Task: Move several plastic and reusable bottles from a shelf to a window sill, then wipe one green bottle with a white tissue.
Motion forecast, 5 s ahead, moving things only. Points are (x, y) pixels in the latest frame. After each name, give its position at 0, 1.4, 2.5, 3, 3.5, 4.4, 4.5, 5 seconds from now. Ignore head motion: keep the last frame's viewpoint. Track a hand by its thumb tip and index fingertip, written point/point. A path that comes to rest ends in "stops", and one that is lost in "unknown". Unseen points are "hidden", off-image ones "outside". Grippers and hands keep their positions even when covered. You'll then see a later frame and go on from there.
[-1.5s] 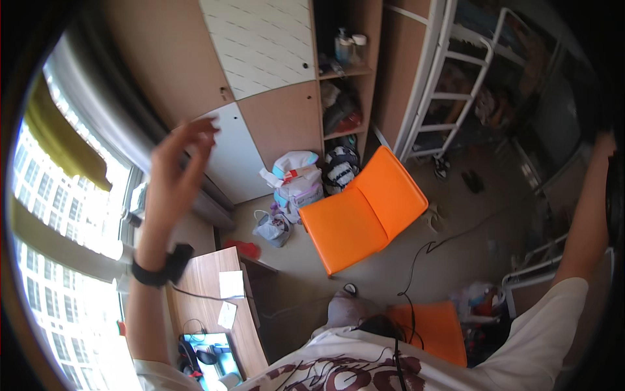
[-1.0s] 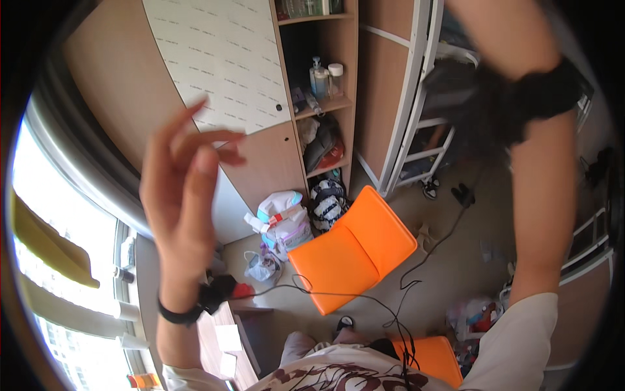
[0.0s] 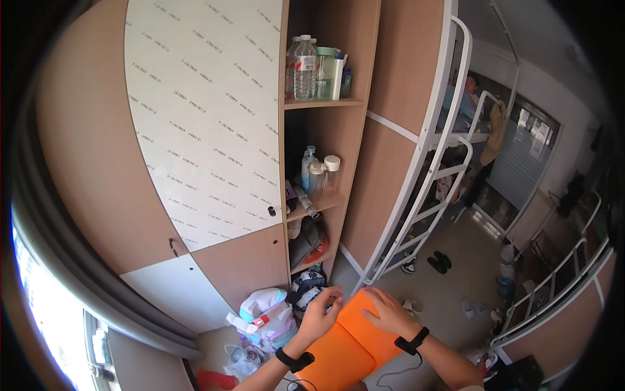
clear plastic water bottle with red label: (305, 69) (295, 66) (333, 327) outside hidden hidden hidden hidden
left hand: (340, 300)/(339, 287) (298, 85)/(278, 80) (347, 331)/(313, 314) outside outside outside outside outside
right hand: (365, 311)/(365, 293) (369, 322)/(370, 316) (390, 296)/(386, 281) (383, 343)/(367, 333) outside/(316, 384) (288, 384)/(255, 358) (269, 372)/(238, 344) (364, 291)/(325, 266)

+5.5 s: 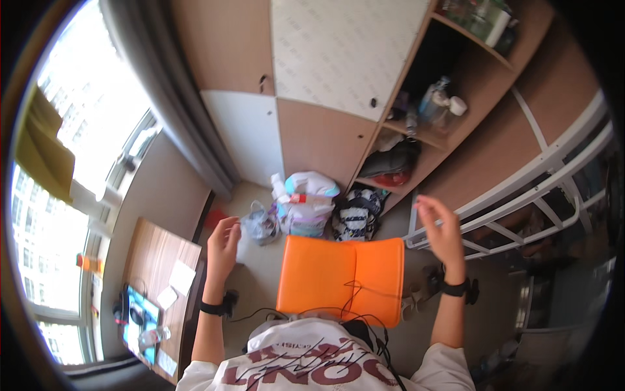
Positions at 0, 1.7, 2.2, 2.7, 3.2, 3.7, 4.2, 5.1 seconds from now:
clear plastic water bottle with red label: hidden outside outside outside (391, 234) (414, 310) (257, 364) (160, 328)
left hand: (240, 228)/(241, 223) outside (462, 1)/outside (461, 38)/(456, 18) (340, 269)/(356, 249) (379, 335)/(391, 272) (300, 343)/(285, 285) (180, 323)/(167, 321)
right hand: (424, 208)/(421, 199) (467, 268)/(467, 258) (462, 283)/(461, 274) (448, 259)/(464, 241) (364, 243)/(422, 204) (386, 338)/(428, 273) (280, 363)/(267, 312) (152, 329)/(142, 315)

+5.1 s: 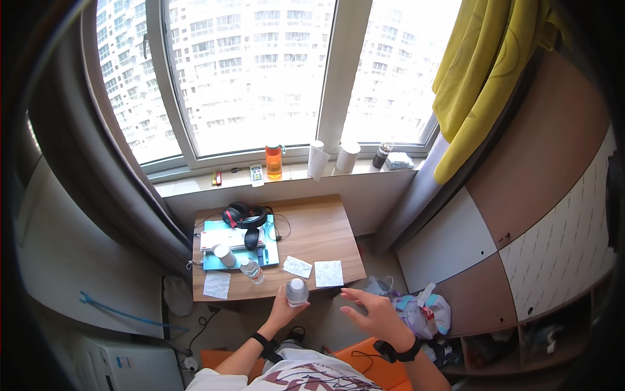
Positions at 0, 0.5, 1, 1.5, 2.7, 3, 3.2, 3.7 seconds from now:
clear plastic water bottle with red label: (297, 292) (276, 276) (274, 275) (277, 283) (139, 228) (155, 199) (167, 186) (187, 183)
left hand: (307, 303)/(295, 288) (287, 283)/(274, 270) (286, 281)/(272, 270) (287, 289)/(277, 278) (168, 245)/(151, 227) (170, 204)/(160, 192) (177, 191)/(171, 185) (193, 186)/(188, 180)
right hand: (344, 311)/(344, 292) (415, 323)/(419, 312) (408, 321)/(412, 310) (394, 315)/(398, 305) (424, 329)/(425, 322) (415, 324)/(420, 314) (402, 313)/(408, 303) (367, 295)/(373, 290)

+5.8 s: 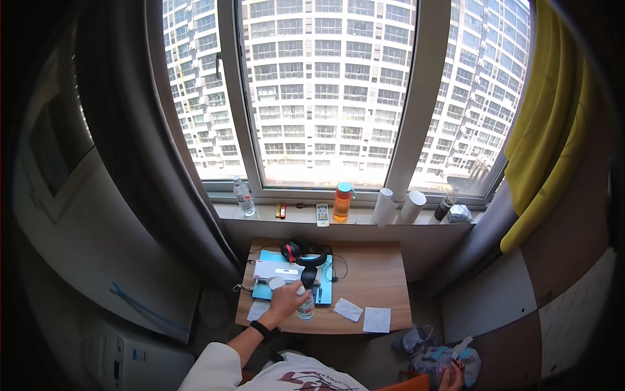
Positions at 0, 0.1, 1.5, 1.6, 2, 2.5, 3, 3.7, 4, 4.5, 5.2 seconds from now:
clear plastic water bottle with red label: (305, 303) (302, 296) (264, 198) (264, 198) (260, 201) (260, 200) (262, 201) (261, 196) (261, 196) (261, 196) hidden
left hand: (308, 293)/(297, 292) (306, 281)/(294, 282) (268, 183)/(261, 178) (267, 183)/(260, 178) (261, 187)/(254, 182) (256, 187)/(252, 177) (259, 185)/(252, 179) (276, 230)/(284, 243) (344, 305)/(357, 294) (439, 373)/(430, 379) (469, 358)/(464, 361)
right hand: (447, 372)/(452, 363) (445, 369)/(450, 362) (428, 372)/(433, 366) (427, 372)/(433, 366) (428, 372)/(433, 367) (425, 370)/(431, 364) (425, 368)/(430, 362) (429, 364)/(426, 372) (437, 382)/(433, 390) outside unknown

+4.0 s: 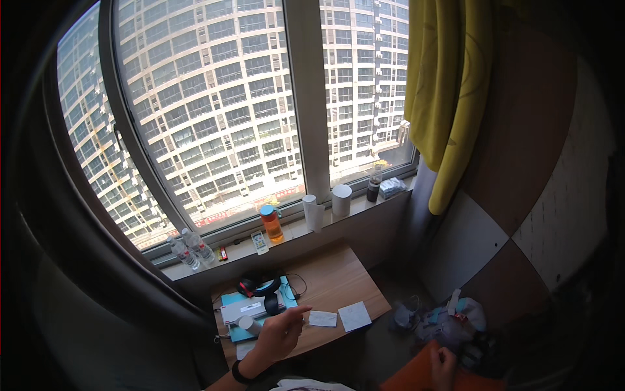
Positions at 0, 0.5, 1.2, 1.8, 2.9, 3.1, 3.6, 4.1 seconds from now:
left hand: (301, 322)/(308, 308) (427, 346)/(422, 353) (456, 317)/(452, 321) (497, 354)/(497, 355) (539, 388)/(543, 382) (541, 373)/(545, 368) (561, 335)/(565, 329) unknown
right hand: (436, 350)/(437, 358) outside outside unknown

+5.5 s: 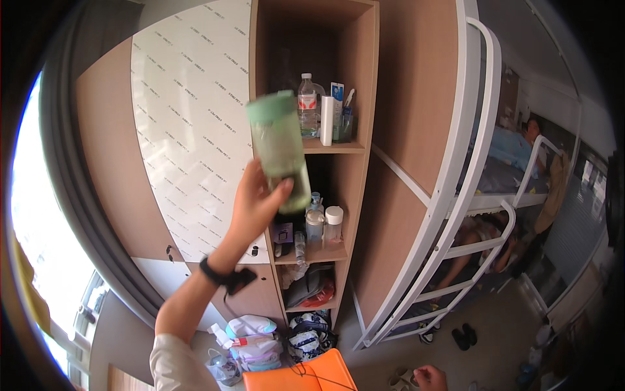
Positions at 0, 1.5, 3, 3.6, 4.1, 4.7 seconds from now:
green reusable bottle: (279, 152) outside hidden hidden hidden hidden
left hand: (290, 187)/(274, 157) outside unknown
right hand: (417, 373)/(419, 372) outside outside outside outside outside

